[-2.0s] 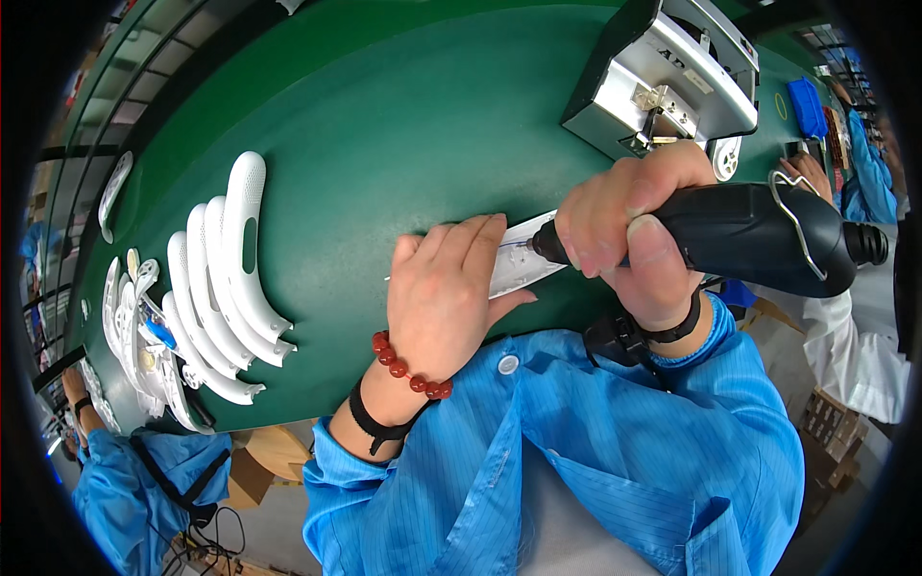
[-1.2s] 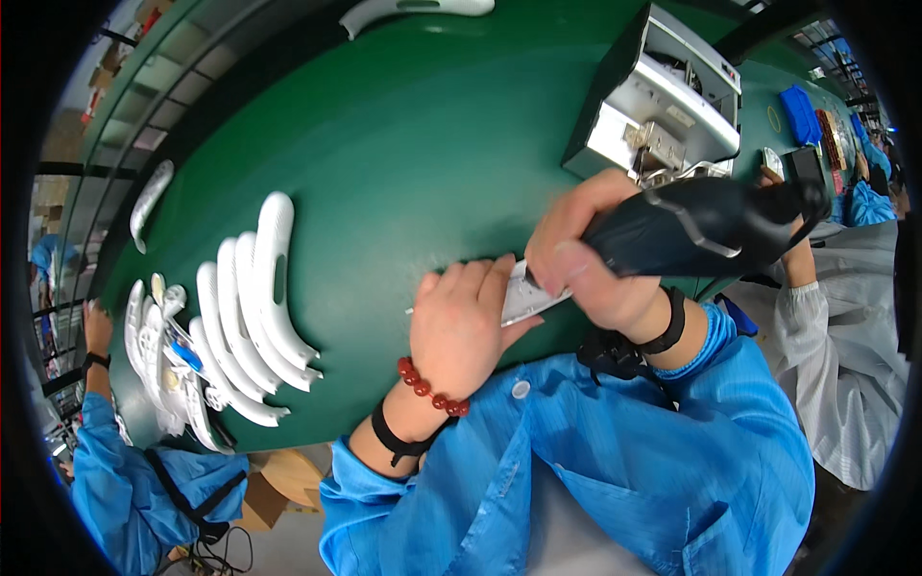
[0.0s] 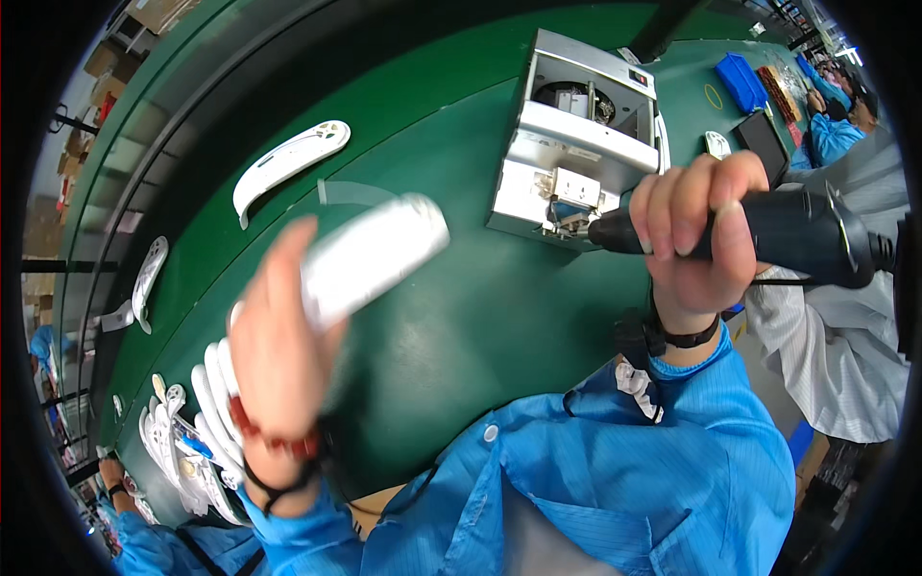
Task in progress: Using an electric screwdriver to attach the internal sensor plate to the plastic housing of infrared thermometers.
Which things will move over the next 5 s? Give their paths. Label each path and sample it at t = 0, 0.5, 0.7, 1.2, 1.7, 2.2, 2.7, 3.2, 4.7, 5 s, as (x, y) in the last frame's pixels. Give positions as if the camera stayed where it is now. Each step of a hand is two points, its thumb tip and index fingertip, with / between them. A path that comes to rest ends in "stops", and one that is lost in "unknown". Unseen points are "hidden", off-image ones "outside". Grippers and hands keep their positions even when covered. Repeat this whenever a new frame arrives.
black electric screwdriver: (764, 233) (725, 181) (719, 182) (622, 331) (598, 294) (642, 293) (708, 193) (697, 259) (618, 442) (733, 255)
white thermometer housing half: (357, 264) (451, 377) (449, 378) (442, 375) (442, 375) (445, 374) (442, 376) (431, 388) (433, 384) (438, 380)
left hand: (336, 294)/(312, 227) (478, 415)/(427, 351) (476, 405)/(428, 349) (475, 397)/(430, 349) (475, 397)/(430, 348) (473, 393)/(427, 355) (466, 400)/(421, 358) (455, 406)/(411, 370) (461, 400)/(423, 361) (462, 400)/(419, 361)
right hand: (728, 208)/(722, 194) (656, 162)/(648, 140) (643, 161)/(634, 138) (541, 334)/(545, 296) (499, 315)/(504, 278) (477, 336)/(485, 306) (655, 168)/(639, 152) (629, 229)/(619, 208) (513, 453)/(528, 428) (687, 225)/(675, 223)

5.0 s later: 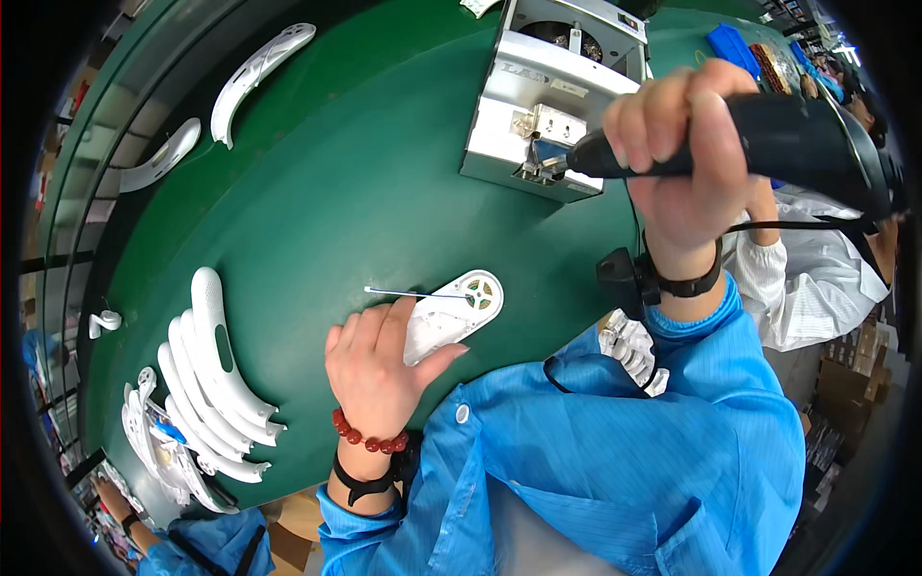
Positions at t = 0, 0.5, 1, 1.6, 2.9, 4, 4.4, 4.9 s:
black electric screwdriver: (749, 141) (709, 109) (571, 309) (576, 281) (517, 238) (732, 111) (714, 99) (722, 100)
white thermometer housing half: (429, 324) (429, 323) (432, 324) (427, 325) outside (395, 28) stops
white thermometer housing half: (254, 75) (254, 75) (254, 75) (254, 75) (254, 75) (235, 76) (329, 270) (431, 366)
white thermometer housing half: (163, 157) (163, 157) (163, 157) (163, 157) (163, 157) (282, 100) (371, 279) (273, 233)
left hand: (454, 349)/(409, 303) (452, 349)/(408, 302) (453, 348)/(416, 298) (451, 344)/(417, 301) (398, 16)/outside (234, 173)/(197, 130) (336, 338)/(287, 301) (410, 403)/(395, 353)
right hand: (703, 112)/(691, 114) (648, 91)/(635, 85) (487, 340)/(490, 275) (413, 336)/(424, 299) (465, 283)/(472, 264) (664, 95)/(666, 76) (634, 84)/(628, 63) (627, 86)/(625, 65)

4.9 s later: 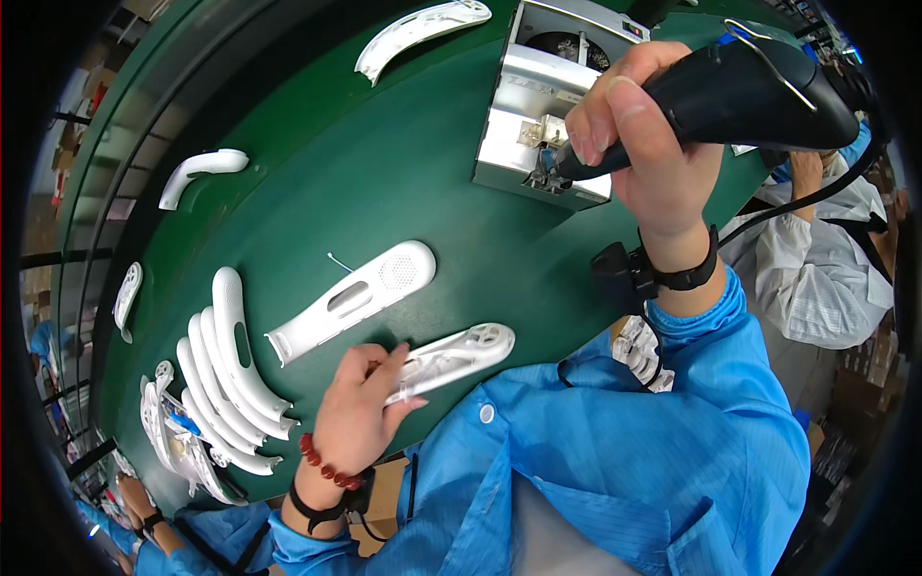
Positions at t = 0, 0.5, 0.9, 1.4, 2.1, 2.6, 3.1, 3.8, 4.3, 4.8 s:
black electric screwdriver: (713, 105) (688, 215) (696, 192) (730, 211) (613, 284) (604, 261) (604, 281) (720, 112) (677, 175) (620, 315)
white thermometer housing half: (436, 366) (442, 348) (373, 284) (337, 253) stops
white thermometer housing half: (194, 167) (194, 167) (194, 167) (241, 110) (438, 351) (440, 351) (442, 348) (458, 333) (452, 337) (444, 340)
left hand: (418, 401)/(404, 352) (408, 370)/(421, 332) (322, 323)/(334, 278) (220, 121)/(234, 89) (473, 379)/(431, 319) (471, 374)/(434, 324) (468, 368)/(436, 325) (472, 369)/(439, 337) (469, 371)/(444, 347) (469, 373)/(447, 344)
right hand: (616, 96)/(614, 75) (644, 205)/(637, 184) (660, 186)/(645, 164) (697, 208)/(678, 174) (583, 303)/(574, 254) (512, 279)/(523, 244) (443, 302)/(459, 266) (662, 92)/(646, 72) (622, 151)/(614, 149) (560, 359)/(562, 303)

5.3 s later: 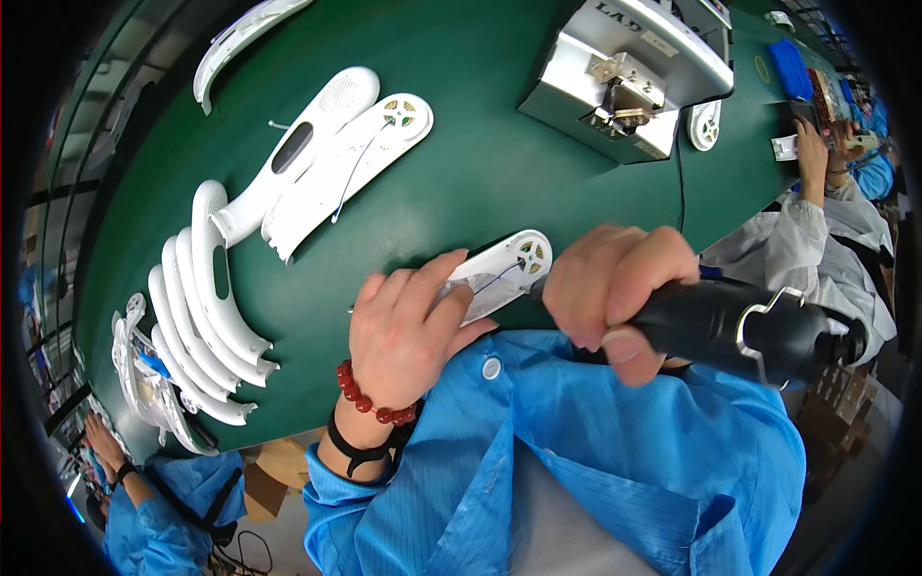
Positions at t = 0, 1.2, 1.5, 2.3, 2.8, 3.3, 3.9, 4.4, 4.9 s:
black electric screwdriver: (713, 321) (723, 265) (661, 297) (651, 278) (683, 255) (828, 183) (813, 115) (799, 121) (811, 110)
white thermometer housing half: (473, 287) (468, 289) (462, 294) (464, 296) (461, 295) (390, 347) (464, 273) (490, 309) (491, 306)
left hand: (476, 327)/(460, 294) (481, 328)/(460, 302) (476, 328)/(453, 309) (490, 343)/(457, 306) (488, 343)/(459, 305) (308, 379)/(419, 280) (465, 323)/(449, 259) (506, 354)/(489, 277) (508, 349)/(486, 277)
right hand: (600, 357)/(620, 305) (715, 291)/(697, 222) (565, 337)/(574, 254) (528, 310)/(546, 248) (610, 268)/(593, 215) (818, 146)/(817, 111) (753, 63)/(752, 53) (695, 62)/(694, 53) (736, 58)/(736, 32)

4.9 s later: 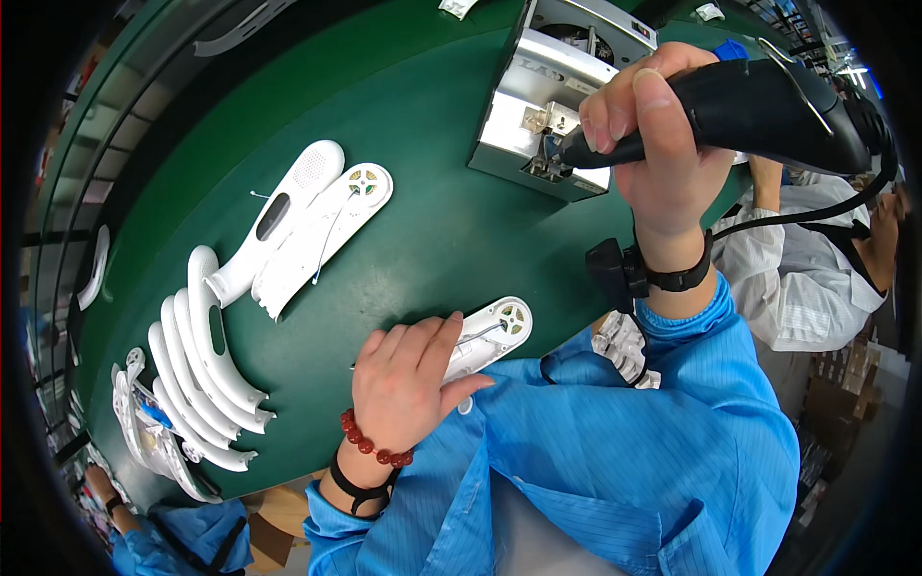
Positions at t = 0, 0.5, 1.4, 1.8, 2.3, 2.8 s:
black electric screwdriver: (728, 118) (688, 145) (605, 329) (596, 336) (610, 389) (748, 267)
white thermometer housing half: (462, 346) (457, 345) (459, 349) (460, 350) (445, 342) (377, 294)
left hand: (482, 383)/(455, 320) (483, 371)/(452, 310) (476, 382)/(449, 351) (478, 383)/(451, 356) (468, 377)/(445, 353) (391, 344)/(362, 300)
right hand: (646, 89)/(646, 62) (625, 115)/(614, 126) (559, 350)/(550, 290) (531, 366)/(529, 306) (460, 403)/(477, 365) (667, 299)/(659, 239)

